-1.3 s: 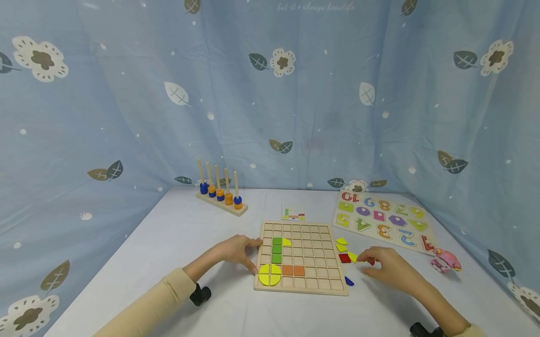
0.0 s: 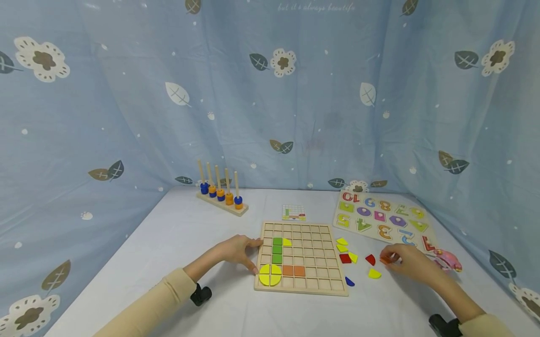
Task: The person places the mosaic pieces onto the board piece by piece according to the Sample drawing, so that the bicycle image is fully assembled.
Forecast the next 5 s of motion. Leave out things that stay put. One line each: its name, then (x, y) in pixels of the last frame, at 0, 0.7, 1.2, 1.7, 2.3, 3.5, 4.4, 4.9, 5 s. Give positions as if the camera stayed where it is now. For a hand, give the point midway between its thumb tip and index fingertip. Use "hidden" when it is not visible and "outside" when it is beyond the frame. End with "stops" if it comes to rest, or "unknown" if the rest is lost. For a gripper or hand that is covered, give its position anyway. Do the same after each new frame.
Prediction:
orange square tile: (386, 260) (384, 258) (361, 258) (336, 263) (315, 268) (311, 272) stops
right hand: (383, 267) (379, 263) (356, 264) (333, 267) (310, 275) (329, 266) (369, 263) stops

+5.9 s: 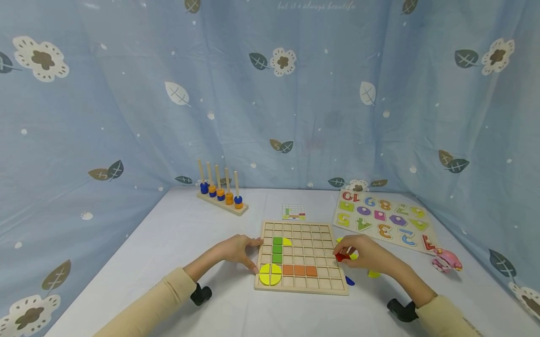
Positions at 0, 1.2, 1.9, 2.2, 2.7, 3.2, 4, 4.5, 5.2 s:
red quarter-circle tile: (340, 257) (321, 259) stops
red square tile: (344, 257) (344, 257) (344, 257) (344, 257) (344, 256) (344, 256) (333, 258) stops
right hand: (338, 261) (319, 264) (321, 266) (323, 264) (339, 262) (343, 260) (332, 261) (329, 264) (345, 253)

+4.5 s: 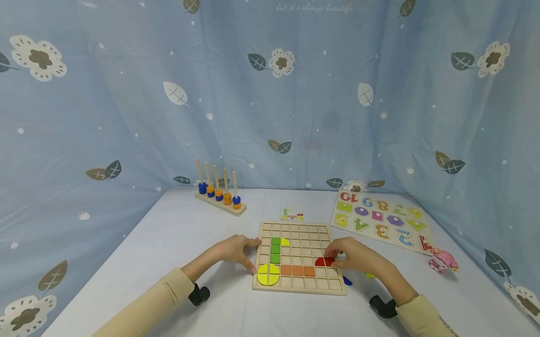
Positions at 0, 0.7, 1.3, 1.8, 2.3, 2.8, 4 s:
yellow quarter-circle tile: (351, 256) (351, 256) (351, 257) (352, 256) (348, 254) (332, 261) (322, 272)
right hand: (327, 264) (342, 253) (351, 259) (352, 259) (348, 257) (332, 265) (321, 271)

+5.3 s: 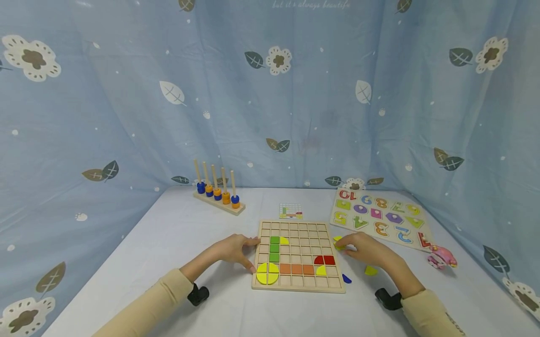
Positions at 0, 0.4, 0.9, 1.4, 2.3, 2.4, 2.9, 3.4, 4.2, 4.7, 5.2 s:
yellow quarter-circle tile: (339, 247) (340, 249) (341, 250) (343, 253) (332, 267) (331, 268) stops
right hand: (339, 253) (341, 255) (340, 254) (341, 257) (330, 271) (328, 273) (327, 274) (337, 254) (340, 245) (338, 242) (343, 246)

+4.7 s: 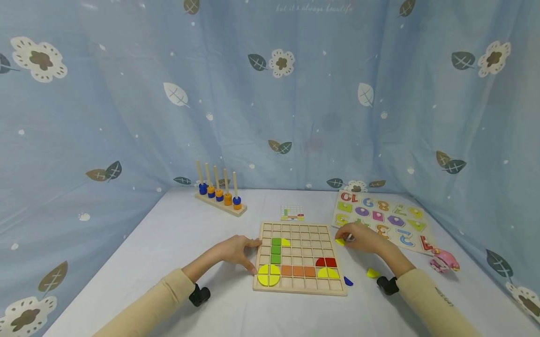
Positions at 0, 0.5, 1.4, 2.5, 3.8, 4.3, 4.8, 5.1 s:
yellow quarter-circle tile: (340, 242) (344, 245) (338, 273) (323, 281) stops
right hand: (340, 244) (345, 248) (337, 278) (323, 289) (355, 287) (369, 282) stops

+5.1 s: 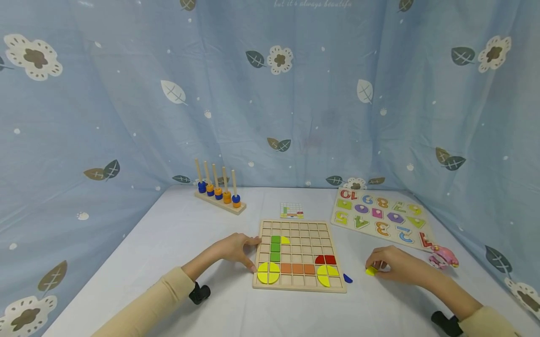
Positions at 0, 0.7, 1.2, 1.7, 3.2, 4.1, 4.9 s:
yellow quarter-circle tile: (371, 271) (354, 274) (339, 279) (335, 281) stops
blue semicircle tile: (348, 278) (348, 278) (348, 278) (348, 278) (346, 277) (342, 267) (302, 271)
right hand: (371, 278) (353, 279) (339, 286) (335, 287) (344, 284) (342, 273) (300, 277)

